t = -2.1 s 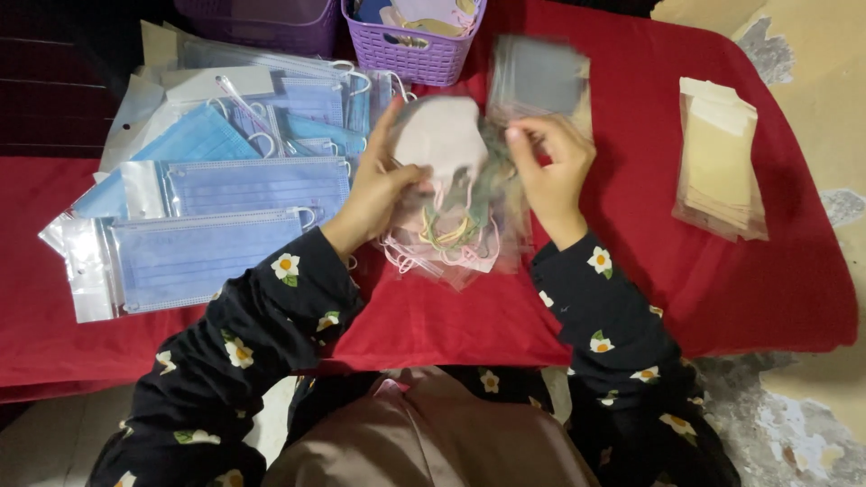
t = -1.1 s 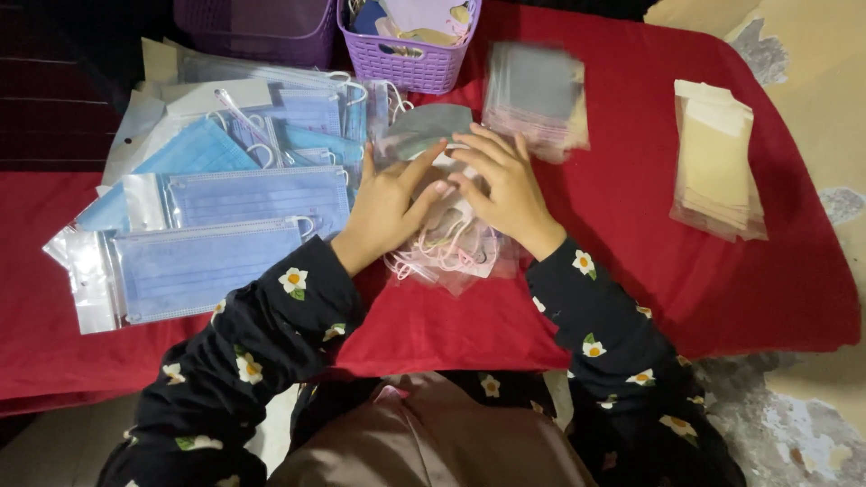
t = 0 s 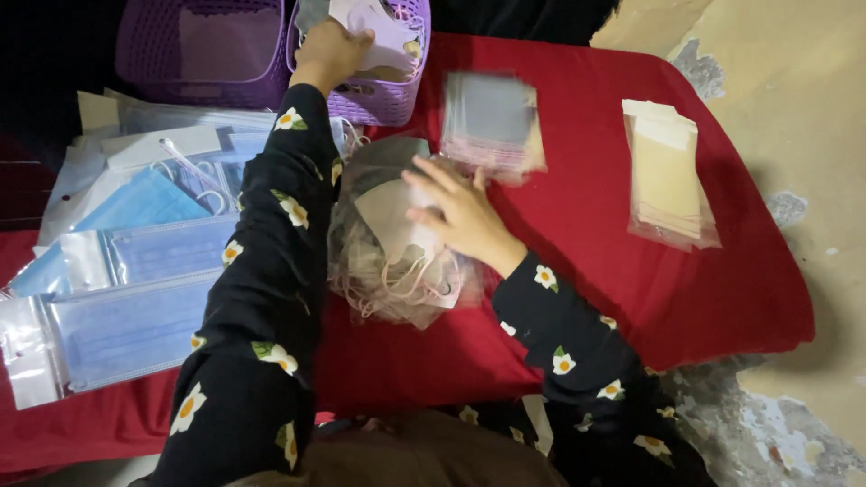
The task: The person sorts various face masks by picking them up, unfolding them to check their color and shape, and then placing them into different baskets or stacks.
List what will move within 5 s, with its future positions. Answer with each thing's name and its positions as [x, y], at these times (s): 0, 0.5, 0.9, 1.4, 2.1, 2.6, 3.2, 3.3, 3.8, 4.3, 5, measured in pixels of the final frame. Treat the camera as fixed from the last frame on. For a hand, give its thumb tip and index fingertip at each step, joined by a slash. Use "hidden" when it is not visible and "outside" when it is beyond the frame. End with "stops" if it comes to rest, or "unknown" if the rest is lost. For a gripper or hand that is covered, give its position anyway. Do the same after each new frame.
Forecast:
lavender folded mask: [377, 32] [395, 124] [409, 197] [409, 204] [409, 204] [409, 204] [410, 194] [413, 187] [425, 172] [456, 153] [401, 233]
clear plastic sleeve: hidden [489, 121] [489, 121] [444, 111] [411, 157] [391, 174] [368, 179] [368, 176] [360, 171] [362, 170] [393, 206]
right hand: [410, 211]/[407, 174] [487, 159]/[492, 139] [485, 155]/[502, 137] [457, 161]/[472, 114] [444, 191]/[428, 141] [430, 189]/[421, 175] [441, 195]/[450, 190] [446, 182]/[454, 180] [463, 160]/[470, 161] [496, 141]/[500, 141] [425, 198]/[430, 202]

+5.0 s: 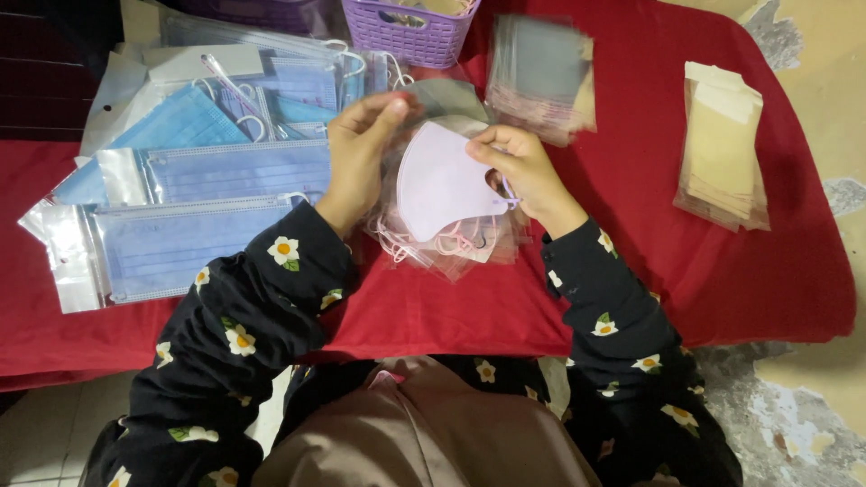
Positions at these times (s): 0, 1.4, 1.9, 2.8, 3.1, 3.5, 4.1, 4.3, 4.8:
lavender folded mask: [444, 180] [459, 131] [465, 123] [458, 124] [463, 119] stops
clear plastic sleeve: [436, 152] [448, 120] [450, 112] [454, 113] [458, 108] [461, 104] [461, 102] [456, 109] [458, 110]
left hand: [402, 105]/[406, 100] [416, 116]/[427, 112] [421, 122]/[432, 125] [445, 140]/[381, 56] [453, 147]/[401, 65] [458, 156]/[415, 77] [444, 146]/[416, 80] [434, 132]/[387, 65] [446, 145]/[406, 76]
right hand: [468, 147]/[473, 152] [482, 125]/[488, 111] [490, 117]/[497, 102] [472, 137]/[478, 114] [476, 134]/[483, 114] [475, 135]/[481, 126] [474, 136]/[484, 132] [468, 140]/[480, 141] [470, 138]/[485, 142]

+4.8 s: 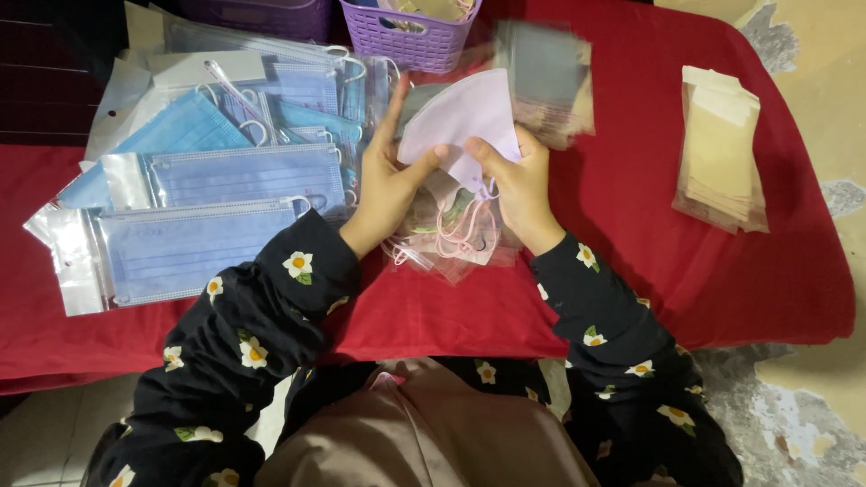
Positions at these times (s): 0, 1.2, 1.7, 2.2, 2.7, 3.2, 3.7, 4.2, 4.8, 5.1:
lavender folded mask: [461, 123] [457, 125] [458, 122] [459, 125] [463, 120] [453, 129] [462, 124] [443, 130] [454, 160] [442, 150]
clear plastic sleeve: [456, 114] [449, 115] [449, 114] [448, 117] [452, 114] [450, 123] [457, 121] [449, 131] [454, 159] [436, 155]
left hand: [443, 148]/[404, 80] [461, 161]/[432, 106] [459, 143]/[446, 140] [470, 152]/[453, 137] [469, 160]/[458, 145] [479, 163]/[469, 165] [473, 152]/[457, 123] [414, 138]/[410, 104] [431, 137]/[436, 89] [442, 9]/outside
right hand: [468, 141]/[483, 145] [468, 140]/[479, 129] [467, 136]/[481, 130] [451, 144]/[471, 130] [460, 139]/[479, 121] [450, 154]/[471, 137] [458, 143]/[482, 118] [523, 105]/[517, 105] [494, 129]/[489, 111] [448, 182]/[436, 137]

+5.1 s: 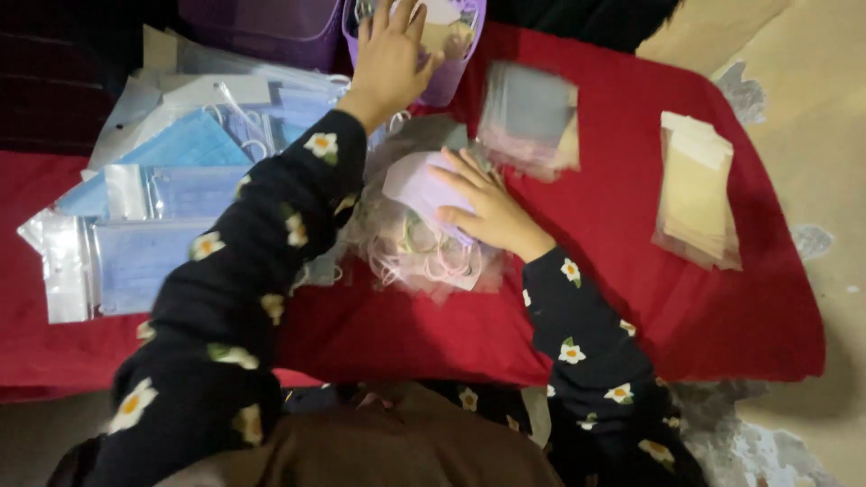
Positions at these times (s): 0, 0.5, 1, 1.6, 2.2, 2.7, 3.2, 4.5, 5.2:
pale pink folded mask: hidden outside outside outside [403, 8] [482, 74] [453, 204] [438, 203] [442, 199]
clear plastic sleeve: hidden hidden [534, 117] [534, 117] [534, 117] [534, 117] [534, 117] [431, 154] [416, 159]
left hand: [441, 52]/[424, 11] [449, 34]/[409, 12] [453, 34]/[410, 16] [456, 40]/[423, 35] [453, 36]/[409, 5] [454, 98]/[465, 92] [474, 218]/[485, 216] [402, 141]/[412, 130] [386, 129]/[389, 120]
right hand: [439, 211]/[430, 168] [434, 217]/[426, 171] [431, 215]/[423, 172] [433, 216]/[425, 173] [431, 215]/[424, 172] [490, 156]/[483, 145] [517, 153]/[530, 142] [461, 177]/[459, 141] [470, 205]/[476, 192]

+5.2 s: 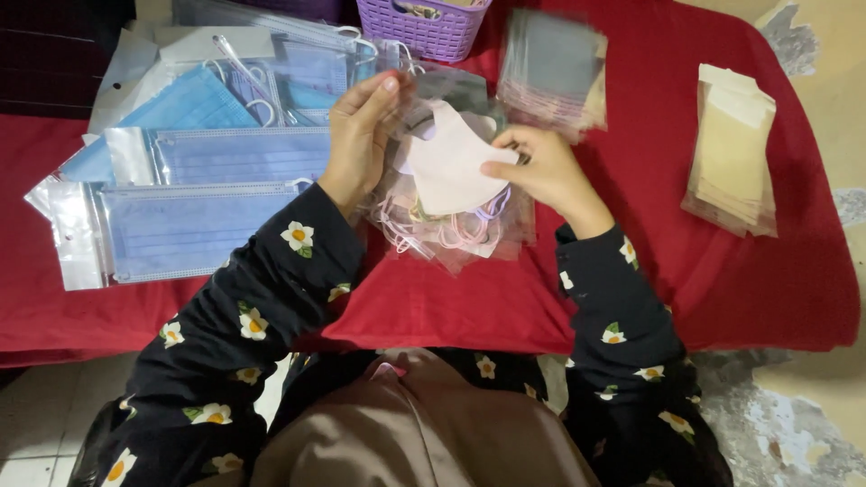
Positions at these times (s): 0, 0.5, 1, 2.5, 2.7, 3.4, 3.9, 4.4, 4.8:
pale pink folded mask: [453, 162] [498, 161] [482, 131] [462, 150] [465, 149] [455, 125] [457, 122] stops
clear plastic sleeve: [426, 119] [412, 110] [421, 115] [463, 128] [465, 129] [453, 117] stops
left hand: [393, 85]/[396, 75] [377, 74]/[380, 63] [387, 79]/[389, 70] [451, 135]/[427, 65] [455, 140]/[429, 61] [444, 125]/[407, 43] [454, 142]/[431, 57] [441, 123]/[426, 57] [455, 130]/[446, 108]
right hand: [484, 169]/[490, 155] [502, 152]/[510, 126] [513, 130]/[519, 105] [486, 134]/[535, 86] [489, 131]/[547, 78] [491, 128]/[509, 128] [497, 126]/[516, 116] [480, 138]/[491, 124] [481, 133]/[486, 121]

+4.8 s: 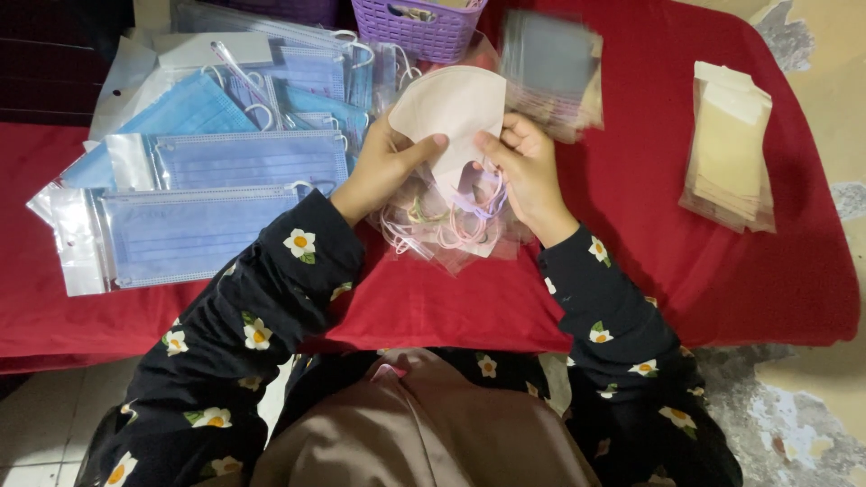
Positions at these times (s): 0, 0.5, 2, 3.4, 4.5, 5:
pale pink folded mask: [452, 118] [446, 109] [452, 105] [457, 111] [449, 144] [426, 141]
clear plastic sleeve: [449, 112] [445, 105] [450, 102] [452, 110] [453, 143] [429, 141]
left hand: [450, 130]/[441, 108] [448, 118]/[441, 96] [440, 132]/[437, 171] [465, 148]/[459, 139] [431, 142]/[392, 57] [568, 326]/[570, 315]
right hand: [476, 133]/[481, 121] [475, 137]/[481, 116] [469, 138]/[480, 115] [477, 129]/[489, 106] [513, 123]/[510, 121] [431, 179]/[421, 156]

